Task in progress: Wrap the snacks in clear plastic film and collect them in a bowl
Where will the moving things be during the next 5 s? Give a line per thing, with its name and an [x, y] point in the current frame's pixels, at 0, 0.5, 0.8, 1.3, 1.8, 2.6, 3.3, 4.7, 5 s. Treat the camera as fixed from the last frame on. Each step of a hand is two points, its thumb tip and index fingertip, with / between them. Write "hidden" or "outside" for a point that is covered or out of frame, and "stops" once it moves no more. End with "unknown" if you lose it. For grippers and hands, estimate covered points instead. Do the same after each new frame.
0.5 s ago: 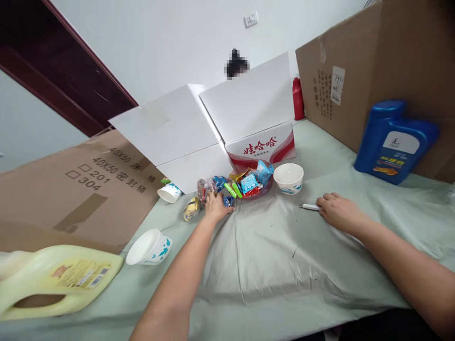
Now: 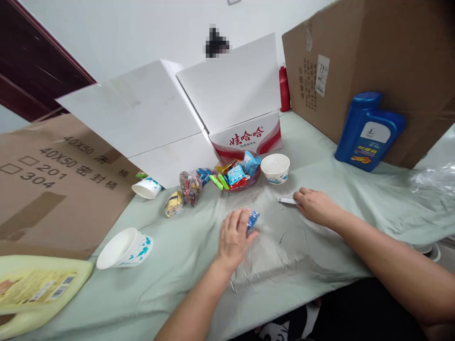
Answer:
white utility knife: [289, 201] [263, 235] [294, 209] [304, 203] stops
blue snack packet: [252, 221] [259, 236] [261, 235] [260, 236] [260, 237] [253, 224] [255, 228] [262, 221] [262, 224]
clear plastic film: [252, 220] [260, 234] [263, 234] [262, 234] [263, 235] [261, 220] [262, 224] [252, 226] [253, 227]
left hand: [255, 231]/[249, 209] [254, 243]/[252, 216] [259, 246]/[258, 227] [261, 246]/[257, 218] [262, 244]/[253, 214] [250, 233]/[246, 217] [247, 228]/[251, 226] [231, 223]/[237, 221] [224, 218]/[225, 215]
right hand: [299, 203]/[297, 203] [278, 233]/[268, 232] [298, 205]/[294, 206] [274, 226]/[273, 230] [275, 224]/[273, 229] [282, 209]/[281, 210] [281, 215]/[278, 216] [280, 208]/[276, 210] [285, 199]/[280, 199]

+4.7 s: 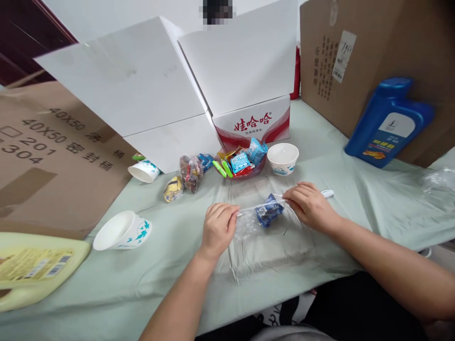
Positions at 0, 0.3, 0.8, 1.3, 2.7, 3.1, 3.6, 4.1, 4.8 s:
blue snack packet: [269, 211] [269, 214] [269, 214] [266, 216] [272, 200] [242, 147] [238, 159] stops
clear plastic film: [257, 216] [259, 217] [261, 218] [257, 237] [257, 237] [257, 237] [257, 237] [248, 230] [261, 227]
left hand: [235, 212]/[241, 210] [227, 206]/[229, 203] [249, 219]/[249, 212] [280, 278]/[283, 285] [267, 254]/[255, 210] [267, 254]/[256, 211] [253, 256]/[251, 212] [222, 210]/[222, 207] [231, 253]/[229, 254]
right hand: [288, 200]/[283, 201] [294, 190]/[288, 190] [278, 209]/[271, 198] [282, 215]/[273, 212] [281, 201]/[276, 200] [241, 151]/[237, 138] [267, 225]/[260, 211] [274, 219]/[268, 209] [291, 224]/[295, 235]

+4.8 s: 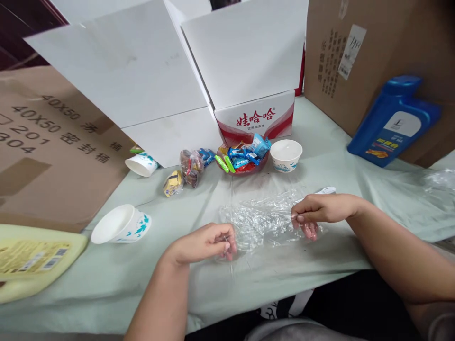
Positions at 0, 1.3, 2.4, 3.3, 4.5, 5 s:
clear plastic film: [264, 223] [268, 220] [263, 221] [264, 220] [255, 211] [252, 212]
left hand: [234, 248]/[232, 249] [269, 246]/[269, 217] [264, 246]/[265, 217] [260, 245]/[260, 214] [218, 212]/[219, 213] [206, 211]/[205, 211]
right hand: [295, 220]/[299, 231] [291, 200]/[290, 196] [285, 201]/[285, 194] [295, 231]/[296, 218] [295, 203]/[293, 205] [290, 202]/[291, 201]

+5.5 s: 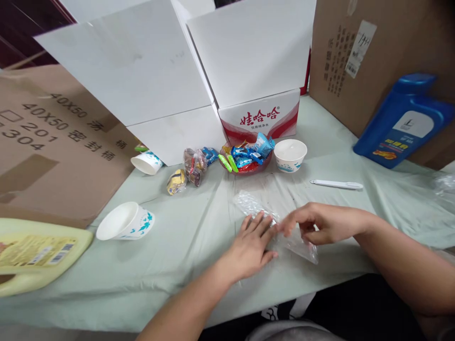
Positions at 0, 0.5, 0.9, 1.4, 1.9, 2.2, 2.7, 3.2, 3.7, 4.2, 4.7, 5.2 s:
clear plastic film: [276, 227] [281, 223] [279, 219] [286, 230] [281, 226] [265, 211] [275, 219] [278, 214] [269, 213] hidden hidden hidden
left hand: [276, 255]/[280, 227] [279, 282]/[294, 245] [280, 260]/[285, 245] [274, 257]/[283, 257] [263, 238]/[278, 234] [252, 226]/[266, 223] [258, 233]/[268, 210] [264, 231]/[274, 223] [262, 230]/[271, 222] [264, 230]/[271, 224] [265, 231]/[272, 224] [210, 180]/[209, 167]
right hand: [307, 242]/[289, 239] [278, 196]/[275, 200] [282, 210]/[277, 199] [275, 205]/[271, 206] [280, 200]/[274, 198] [276, 239]/[268, 233] [277, 208]/[275, 209] [283, 198]/[281, 197] [276, 215]/[270, 217] [273, 165]/[284, 163] [320, 180]/[326, 174] [328, 182]/[321, 183]

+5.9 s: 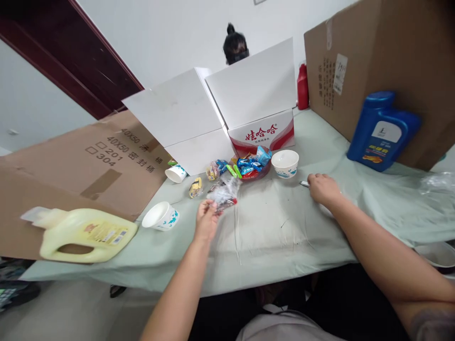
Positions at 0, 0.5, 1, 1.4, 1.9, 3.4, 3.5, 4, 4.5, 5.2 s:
white utility knife: [306, 184] [297, 189] [287, 193] [314, 190] stops
dark red snack packet: [225, 200] [258, 206] [257, 208] [256, 209] [257, 211] [264, 219] [256, 220] [231, 164] [245, 154] [248, 154]
clear plastic film: [225, 192] [257, 202] [257, 204] [255, 202] [247, 202] [264, 197] stops
left hand: [216, 202]/[212, 203] [252, 211]/[249, 206] [251, 210]/[246, 203] [239, 206]/[242, 205] [235, 208]/[235, 209] [263, 224]/[265, 200] [256, 227]/[256, 203] [238, 160]/[226, 154] [243, 141]/[240, 145] [241, 245]/[242, 227]
right hand: [312, 184]/[310, 183] [281, 205]/[274, 203] [291, 195]/[288, 194] [278, 204]/[271, 202] [277, 201]/[274, 202] [280, 233]/[269, 202] [281, 233]/[269, 202] [280, 233]/[269, 207] [281, 231]/[270, 207] [291, 244]/[273, 211]

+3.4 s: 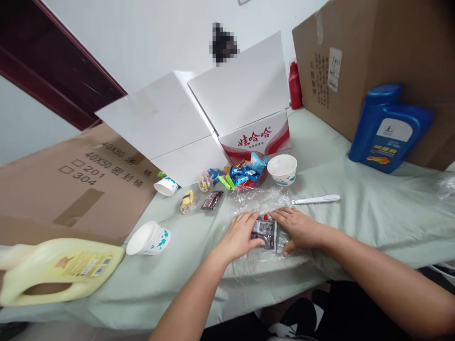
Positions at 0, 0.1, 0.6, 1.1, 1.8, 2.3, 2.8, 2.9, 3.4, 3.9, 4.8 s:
dark red snack packet: [264, 233] [255, 235] [223, 175] [238, 162] stops
clear plastic film: [260, 225] [260, 225] [260, 225] [260, 225] [260, 225] [252, 231] [246, 227] [246, 226] [241, 221] [244, 219] [242, 217]
left hand: [263, 241]/[263, 213] [254, 246]/[254, 218] [229, 171]/[215, 165] [234, 149]/[232, 153] [239, 273]/[238, 249] [224, 262]/[229, 260] [228, 228]/[228, 231] [228, 225]/[228, 226] [228, 221]/[228, 224] [246, 239]/[246, 223] [243, 266]/[239, 248]
right hand: [283, 252]/[267, 214] [284, 252]/[267, 215] [283, 252]/[268, 220] [283, 250]/[269, 221] [297, 268]/[272, 226] [299, 265]/[273, 249] [283, 211]/[278, 207] [283, 210]/[278, 202] [287, 212]/[280, 202] [289, 211]/[281, 202] [289, 235]/[294, 241]

